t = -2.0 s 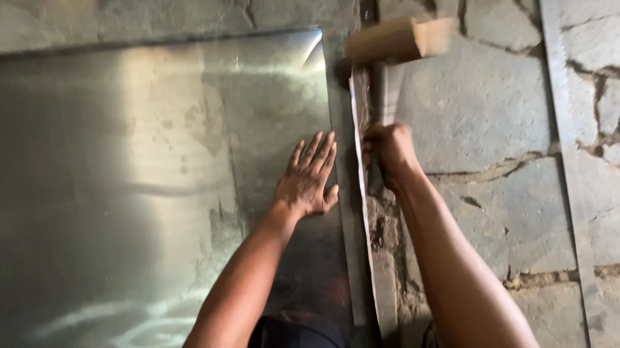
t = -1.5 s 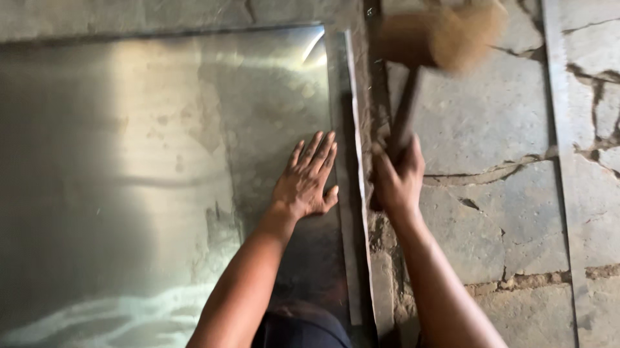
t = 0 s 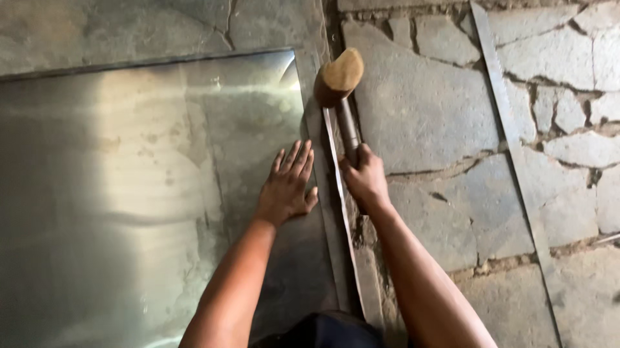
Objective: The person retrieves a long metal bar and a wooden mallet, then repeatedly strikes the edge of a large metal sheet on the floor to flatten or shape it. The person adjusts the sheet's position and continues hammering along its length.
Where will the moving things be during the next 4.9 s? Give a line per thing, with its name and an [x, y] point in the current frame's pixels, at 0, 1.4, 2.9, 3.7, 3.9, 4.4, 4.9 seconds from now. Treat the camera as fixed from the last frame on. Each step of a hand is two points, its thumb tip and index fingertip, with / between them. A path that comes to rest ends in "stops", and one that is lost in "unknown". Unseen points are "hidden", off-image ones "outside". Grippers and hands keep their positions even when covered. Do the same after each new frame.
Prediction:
wooden mallet: [341, 89] [432, 266] outside outside [445, 347] [401, 306] [397, 236]
left hand: [314, 190]/[309, 151] [333, 260]/[324, 218] [338, 260]/[325, 216] [345, 293]/[326, 220] stops
right hand: [341, 159]/[353, 161] [384, 315]/[390, 319] outside outside outside outside [374, 297]/[381, 307]

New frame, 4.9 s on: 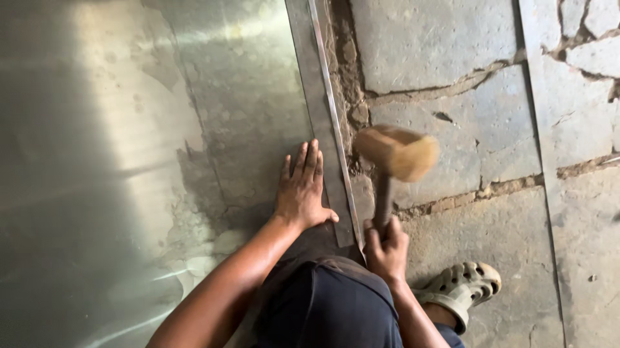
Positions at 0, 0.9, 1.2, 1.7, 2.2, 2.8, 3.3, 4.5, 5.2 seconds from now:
wooden mallet: [392, 164] [387, 67] [391, 36] [438, 139] [493, 245] [491, 245] [462, 236] [503, 230] [486, 250]
flat dark metal bar: [320, 116] [320, 116] [320, 116] [320, 116] [320, 116] [289, 110] [282, 120] [324, 272] [347, 319]
left hand: [337, 220]/[317, 150] [338, 219]/[318, 150] [339, 216]/[319, 144] [401, 182]/[402, 133] [377, 218]/[405, 168] [306, 224]/[301, 178] [288, 208]/[268, 182] [321, 326]/[313, 308] outside
right hand: [368, 225]/[375, 234] [369, 141]/[373, 143] [380, 126]/[387, 135] [417, 198]/[418, 203] [477, 290]/[481, 306] [470, 288]/[467, 305] [455, 293]/[464, 299] [460, 261]/[470, 265] [454, 287]/[460, 285]

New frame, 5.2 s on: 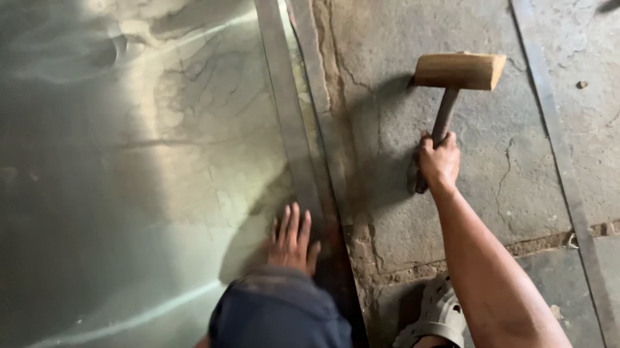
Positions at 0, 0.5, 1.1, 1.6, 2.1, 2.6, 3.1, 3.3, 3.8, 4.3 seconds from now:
wooden mallet: [455, 83] [459, 83] [461, 86] [445, 131] [444, 149] outside [359, 319] [359, 305] [435, 286] [423, 282]
flat dark metal bar: [289, 121] [304, 151] [309, 145] [301, 160] stops
left hand: [318, 237]/[305, 208] [301, 157]/[281, 116] [309, 160]/[291, 117] [298, 170]/[277, 141] [287, 183]/[264, 151] [284, 191]/[262, 158] [281, 183]/[261, 147] [284, 183]/[265, 148] [301, 184]/[293, 139] [305, 182]/[297, 137]
right hand: [425, 136]/[436, 144] [430, 132]/[443, 139] [433, 133]/[436, 140] [433, 189]/[436, 190] [441, 211]/[445, 212] outside unknown

